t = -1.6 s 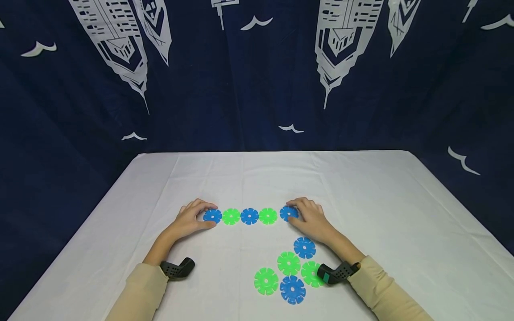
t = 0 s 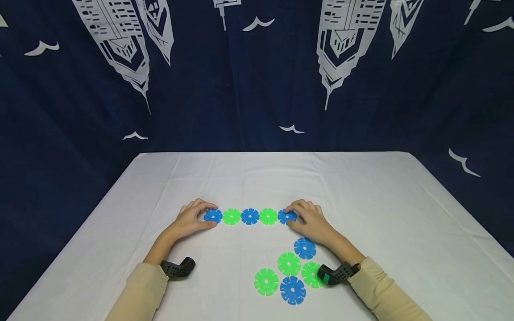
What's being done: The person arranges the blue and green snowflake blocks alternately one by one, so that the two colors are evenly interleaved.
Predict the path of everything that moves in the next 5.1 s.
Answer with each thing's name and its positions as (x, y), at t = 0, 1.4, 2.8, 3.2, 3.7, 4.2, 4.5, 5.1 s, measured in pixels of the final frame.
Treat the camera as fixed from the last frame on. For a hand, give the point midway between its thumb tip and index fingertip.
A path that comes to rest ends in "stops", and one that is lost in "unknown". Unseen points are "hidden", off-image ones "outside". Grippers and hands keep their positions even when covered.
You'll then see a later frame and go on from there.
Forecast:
green snowflake block: (289, 264) (289, 264) (294, 243) (302, 228) (308, 214) stops
right hand: (291, 218) (290, 258) (296, 238) (305, 223) (313, 209) (314, 212) (312, 209) (309, 219)

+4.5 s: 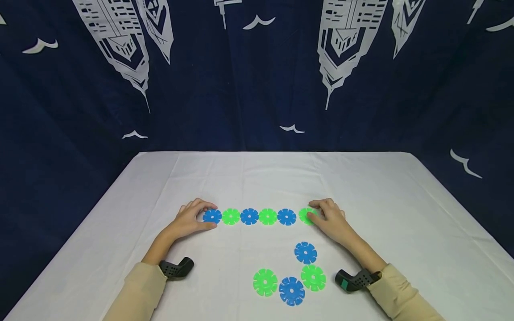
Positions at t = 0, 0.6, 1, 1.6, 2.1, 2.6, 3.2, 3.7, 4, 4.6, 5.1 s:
blue snowflake block: (305, 253) (305, 253) (305, 253) (305, 253) (305, 253) (305, 253) (305, 252) (304, 250) (308, 245) (316, 222) (326, 214)
right hand: (312, 209) (309, 219) (308, 220) (307, 213) (307, 237) (308, 245) (307, 249) (308, 247) (311, 241) (321, 217) (332, 208)

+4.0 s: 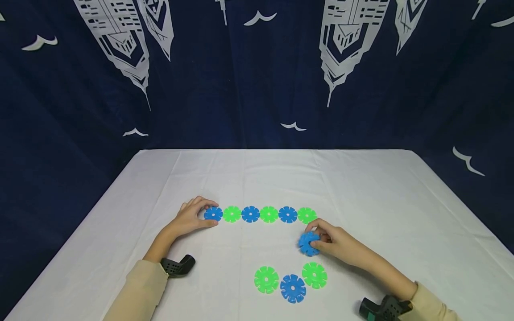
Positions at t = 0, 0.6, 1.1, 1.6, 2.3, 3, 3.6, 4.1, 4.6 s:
blue snowflake block: (309, 243) (318, 220) (327, 212) (328, 214) stops
right hand: (313, 239) (322, 215) (333, 206) (335, 210) (331, 212) (330, 211) (310, 224) (280, 256) (271, 275)

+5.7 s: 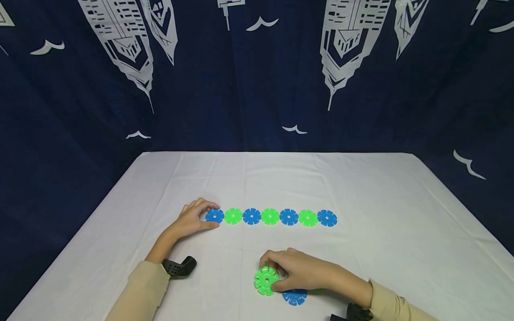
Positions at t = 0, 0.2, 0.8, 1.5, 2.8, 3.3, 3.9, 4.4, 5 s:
green snowflake block: (267, 281) (267, 278) (280, 252) (315, 227) (349, 213) (348, 215) stops
right hand: (271, 280) (272, 278) (284, 249) (321, 224) (355, 211) (355, 213) (352, 214) (352, 213) (343, 212)

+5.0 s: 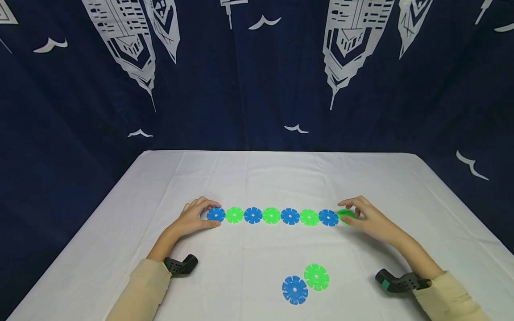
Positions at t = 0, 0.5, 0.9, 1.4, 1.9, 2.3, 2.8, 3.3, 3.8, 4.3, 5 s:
blue snowflake block: (295, 290) (295, 290) (295, 290) (295, 290) (295, 290) (294, 289) (294, 285) (301, 272) (315, 250) (332, 231) (352, 218)
right hand: (345, 212) (323, 229) (313, 247) (299, 269) (294, 280) (296, 287) (297, 280) (301, 267) (315, 244) (334, 225) (356, 211)

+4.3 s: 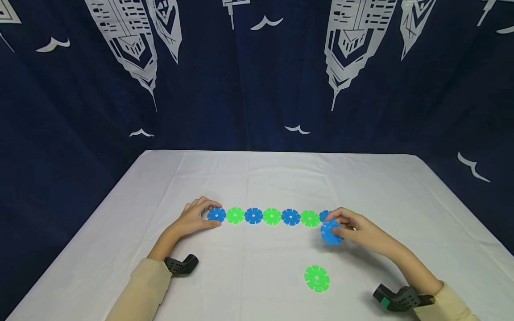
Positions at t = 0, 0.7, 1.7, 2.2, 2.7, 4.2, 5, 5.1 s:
blue snowflake block: (333, 232) (352, 219) (375, 213) (373, 216) (369, 217) stops
right hand: (334, 225) (357, 212) (381, 205) (381, 212) (377, 212) (361, 203) (329, 262) (327, 265)

